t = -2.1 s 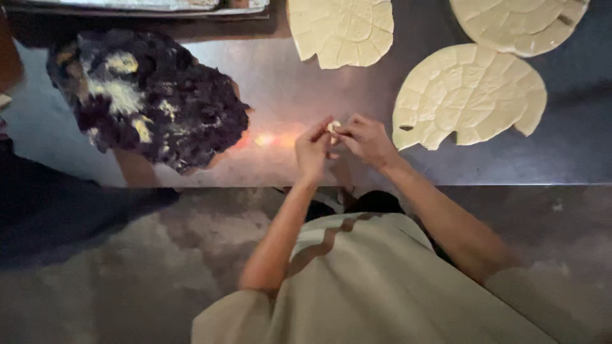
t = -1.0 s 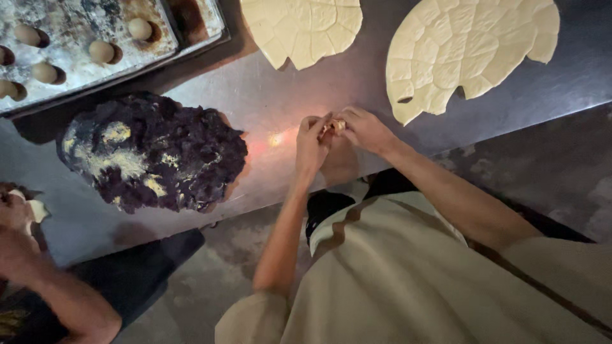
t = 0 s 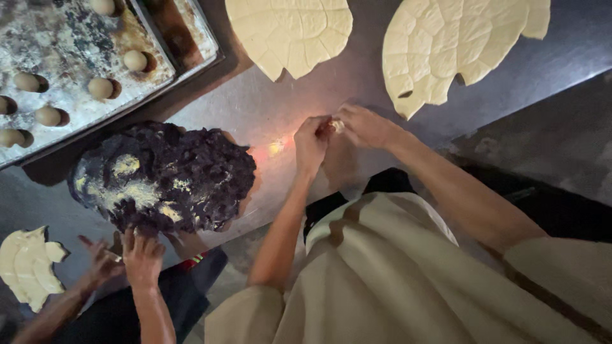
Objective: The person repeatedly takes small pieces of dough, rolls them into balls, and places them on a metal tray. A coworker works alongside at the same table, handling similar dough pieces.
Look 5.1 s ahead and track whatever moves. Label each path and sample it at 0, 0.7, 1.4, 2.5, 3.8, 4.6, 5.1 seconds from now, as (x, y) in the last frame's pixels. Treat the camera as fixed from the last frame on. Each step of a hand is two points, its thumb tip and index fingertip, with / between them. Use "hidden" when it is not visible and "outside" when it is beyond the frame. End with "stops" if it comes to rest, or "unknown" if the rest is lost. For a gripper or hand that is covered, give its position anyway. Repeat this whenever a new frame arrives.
small pale dough ball: (336, 125) (315, 133) (314, 125) (335, 123) (342, 97) (331, 102) (299, 65)
left hand: (328, 128)/(329, 117) (313, 135)/(315, 116) (311, 123)/(324, 111) (354, 134)/(336, 107) (276, 213)/(270, 203) (270, 205)/(266, 194) (235, 238)/(232, 227)
right hand: (344, 128)/(336, 117) (329, 133)/(319, 126) (332, 129)/(317, 125) (363, 95)/(358, 46) (335, 104)/(330, 94) (291, 56)/(282, 17) (293, 70)/(281, 58)

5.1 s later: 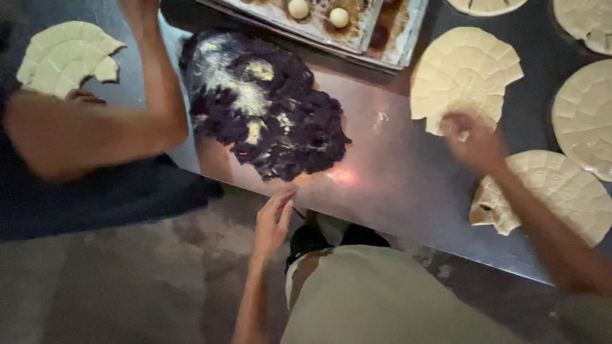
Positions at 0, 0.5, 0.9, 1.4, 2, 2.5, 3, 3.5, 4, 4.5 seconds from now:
flat pale dough piece: hidden hidden hidden (482, 148) (395, 193) (314, 221) (301, 195) (301, 204) (301, 181) (360, 153)
small lump of purple filling: hidden hidden hidden hidden hidden hidden (352, 145) (350, 139) (356, 139) (401, 161)
left hand: (290, 201)/(292, 191) (232, 201)/(234, 189) (281, 186)/(286, 176) (407, 214)/(411, 207) (399, 189)/(400, 180) (319, 215)/(321, 209) (302, 189)/(307, 181) (291, 181)/(303, 197) (289, 160)/(302, 172) (357, 150)/(360, 147)

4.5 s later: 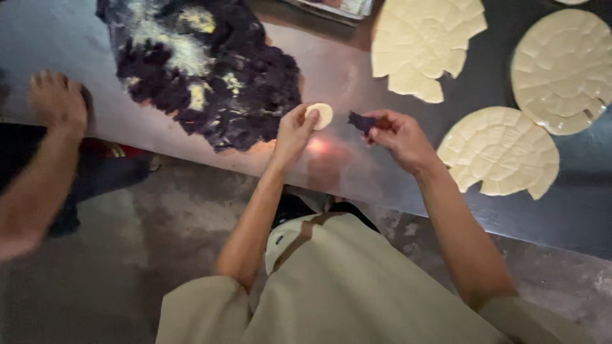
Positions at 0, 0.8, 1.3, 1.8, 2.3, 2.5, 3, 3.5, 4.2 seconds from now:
flat pale dough piece: (319, 116) (243, 149) (295, 97) (380, 128) (375, 129) (385, 135) (379, 132) (391, 140) (376, 159)
small lump of purple filling: (361, 121) (301, 116) (297, 96) (381, 132) (379, 130) (388, 139) (382, 136) (391, 145) (372, 162)
left hand: (316, 112)/(319, 108) (243, 150)/(244, 140) (297, 100)/(299, 87) (376, 138)/(375, 118) (373, 138)/(371, 120) (377, 144)/(376, 126) (376, 145)/(376, 122) (387, 153)/(388, 137) (369, 163)/(371, 157)
right hand: (371, 132)/(363, 118) (300, 123)/(298, 115) (322, 134)/(318, 116) (391, 133)/(389, 116) (402, 137)/(406, 117) (395, 142)/(392, 114) (383, 140)/(383, 129) (396, 149)/(398, 137) (374, 175)/(374, 164)

